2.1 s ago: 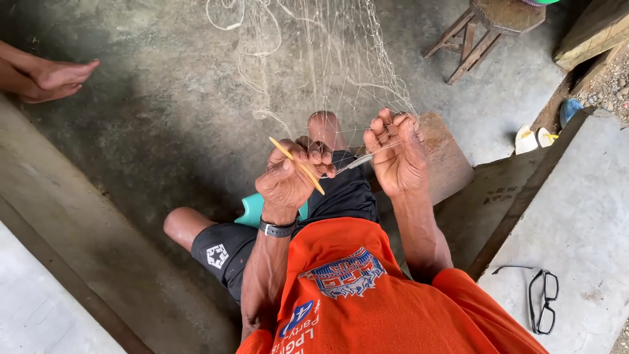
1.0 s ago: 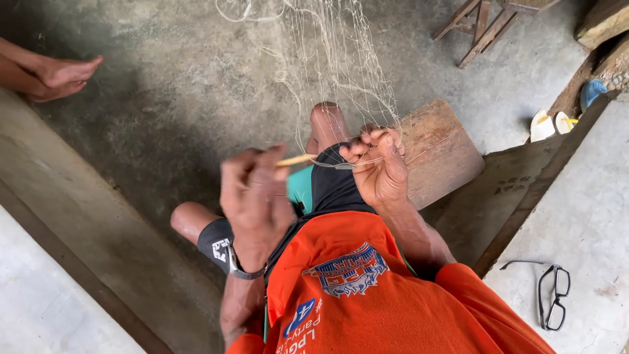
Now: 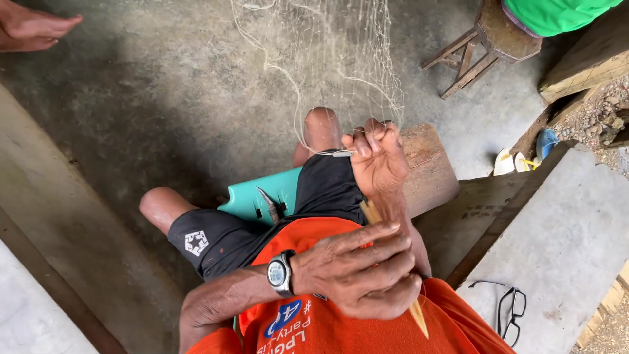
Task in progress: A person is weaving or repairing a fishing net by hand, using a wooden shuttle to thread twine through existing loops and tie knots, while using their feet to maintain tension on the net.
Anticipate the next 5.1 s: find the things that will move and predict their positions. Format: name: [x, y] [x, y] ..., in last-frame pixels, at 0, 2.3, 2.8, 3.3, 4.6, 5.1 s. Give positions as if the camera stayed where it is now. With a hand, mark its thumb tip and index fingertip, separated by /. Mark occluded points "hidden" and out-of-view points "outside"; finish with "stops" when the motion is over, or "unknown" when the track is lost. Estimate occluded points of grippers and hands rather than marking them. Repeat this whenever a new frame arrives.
wooden netting shuttle: [395, 269] hidden hidden [360, 3] [365, 254] [299, 244]
white fishing net: [339, 69] [389, 108] [362, 83] [385, 68] [346, 59] [357, 56]
left hand: [408, 287]/[416, 281] [410, 18]/[413, 33] unknown
right hand: [390, 134]/[383, 136] [378, 127]/[373, 121] [378, 125]/[375, 124] [395, 115]/[388, 118] [381, 114]/[373, 117] [386, 106]/[381, 107]

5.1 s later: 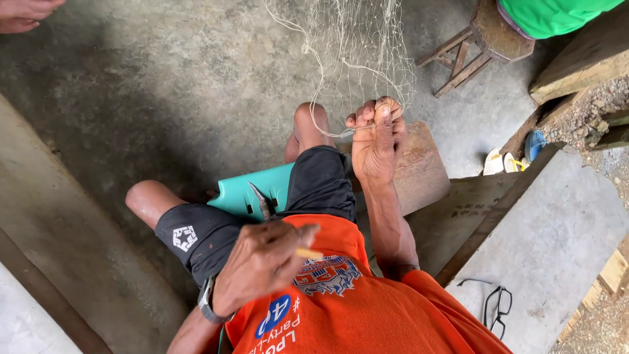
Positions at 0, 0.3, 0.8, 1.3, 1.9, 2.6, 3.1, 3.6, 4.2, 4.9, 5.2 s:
wooden netting shuttle: [293, 252] [236, 257] [268, 56] [375, 278] [321, 138] [356, 140] [310, 163] [386, 1] [352, 172] [345, 148] [380, 151]
white fishing net: [356, 59] [354, 60] [360, 68] [359, 67] [367, 65] [347, 58] [361, 59] [378, 91] [369, 69] [346, 61] [342, 56]
left hand: [301, 241]/[315, 227] [284, 234]/[301, 218] [308, 12]/[314, 28] [388, 303]/[410, 252] [339, 134]/[350, 128] [376, 145]/[377, 155] [312, 163]/[304, 165] [432, 24]/[407, 49] [355, 181]/[361, 169] [365, 149]/[368, 138] [393, 157]/[407, 161]
right hand: [384, 111]/[378, 112] [380, 117]/[374, 117] [375, 120]/[366, 124] [374, 132]/[375, 122] [408, 134]/[395, 131] [381, 126]/[369, 132] [379, 129]/[371, 127] [357, 128]/[362, 124] [409, 134]/[393, 131] [380, 137]/[375, 140] [381, 125]/[372, 128]

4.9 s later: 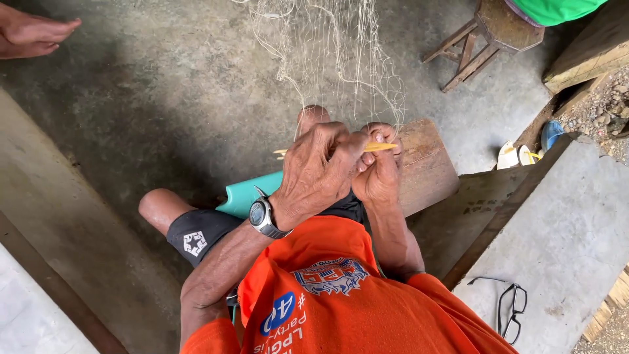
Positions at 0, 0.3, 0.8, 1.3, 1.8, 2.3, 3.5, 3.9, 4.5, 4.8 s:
wooden netting shuttle: [336, 150] [367, 152] [342, 157] [342, 29] [345, 153] [323, 155] [313, 114] [218, 111] [283, 145] [287, 150]
white fishing net: [339, 64] [333, 60] [342, 58] [380, 89] [361, 62] [358, 62] [352, 58] [352, 69] [341, 83] [344, 84]
left hand: [356, 150]/[359, 139] [382, 156]/[394, 161] [349, 159]/[342, 164] [384, 50]/[375, 68] [347, 164]/[353, 155] [344, 151]/[360, 145] [352, 142]/[362, 140] [249, 77]/[263, 89] [308, 130]/[313, 126] [314, 137]/[317, 135]
right hand: [377, 137]/[372, 140] [376, 125]/[366, 129] [357, 131]/[357, 120] [350, 137]/[356, 128] [404, 131]/[389, 131] [400, 132]/[385, 136] [374, 137]/[367, 114] [408, 122]/[396, 109] [390, 137]/[378, 121] [385, 143]/[374, 129]

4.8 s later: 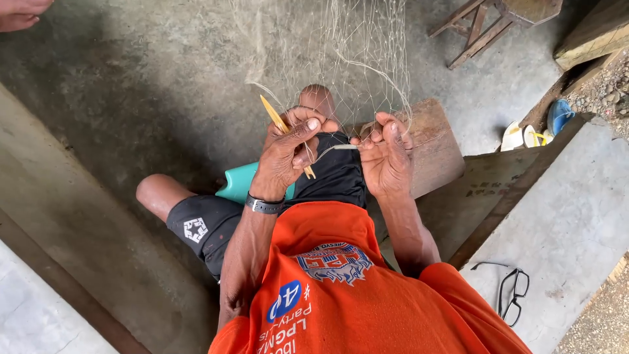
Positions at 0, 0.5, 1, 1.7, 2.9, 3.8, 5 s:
wooden netting shuttle: [287, 137] [286, 140] [299, 141] [347, 138] hidden [318, 113] [318, 150]
white fishing net: [349, 64] [344, 62] [362, 61] [351, 59] [397, 96] [368, 57] [353, 60]
left hand: [316, 123]/[320, 120] [315, 128]/[316, 122] [301, 140]/[303, 112] [362, 144]/[372, 139] unknown
right hand: [391, 129]/[380, 113] [387, 129]/[387, 122] [394, 137]/[394, 132] [386, 143]/[390, 135] [416, 142]/[415, 136] [399, 137]/[399, 131] [384, 139]/[384, 133]

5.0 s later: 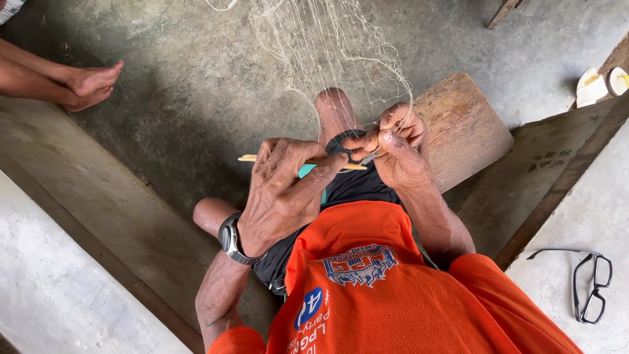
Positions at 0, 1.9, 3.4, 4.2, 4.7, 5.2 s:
wooden netting shuttle: [303, 162] [239, 163] [337, 258] [280, 171] [226, 180] [272, 227]
white fishing net: [334, 64] [315, 29] [364, 37] [301, 56] [243, 80] [299, 69]
left hand: [311, 162]/[343, 155] [262, 172]/[277, 160] [351, 245]/[369, 240] [290, 151]/[291, 141] [214, 153]/[217, 148] [301, 215]/[299, 197]
right hand: [383, 134]/[383, 127] [365, 108]/[359, 116] [428, 96]/[414, 94] [372, 121]/[366, 125] [335, 108]/[327, 113] [350, 117]/[343, 112]

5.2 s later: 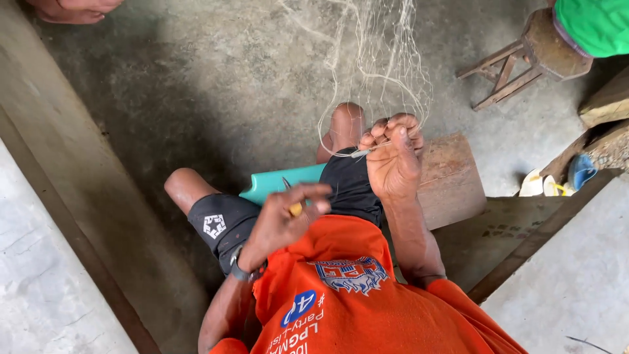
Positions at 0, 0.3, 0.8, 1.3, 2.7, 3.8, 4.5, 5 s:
wooden netting shuttle: [296, 208] [340, 278] [345, 303] [492, 269] [368, 299] [360, 261] [334, 237] [348, 185]
white fishing net: [371, 69] [367, 64] [384, 44] [394, 43] [393, 50] [416, 65] [411, 72] [405, 83]
left hand: [329, 205]/[334, 187] [375, 276]/[385, 272] [383, 297]/[397, 290] [520, 261]/[560, 270] [380, 342]/[385, 302] [368, 251]/[376, 229] [359, 234]/[372, 211] [352, 175]/[353, 175]
right hand: [402, 129]/[394, 123] [392, 132]/[378, 110] [416, 116]/[404, 117] [412, 157]/[415, 123] [429, 134]/[409, 142] [442, 123]/[434, 125] [441, 127]/[428, 124] [422, 157]/[411, 142]

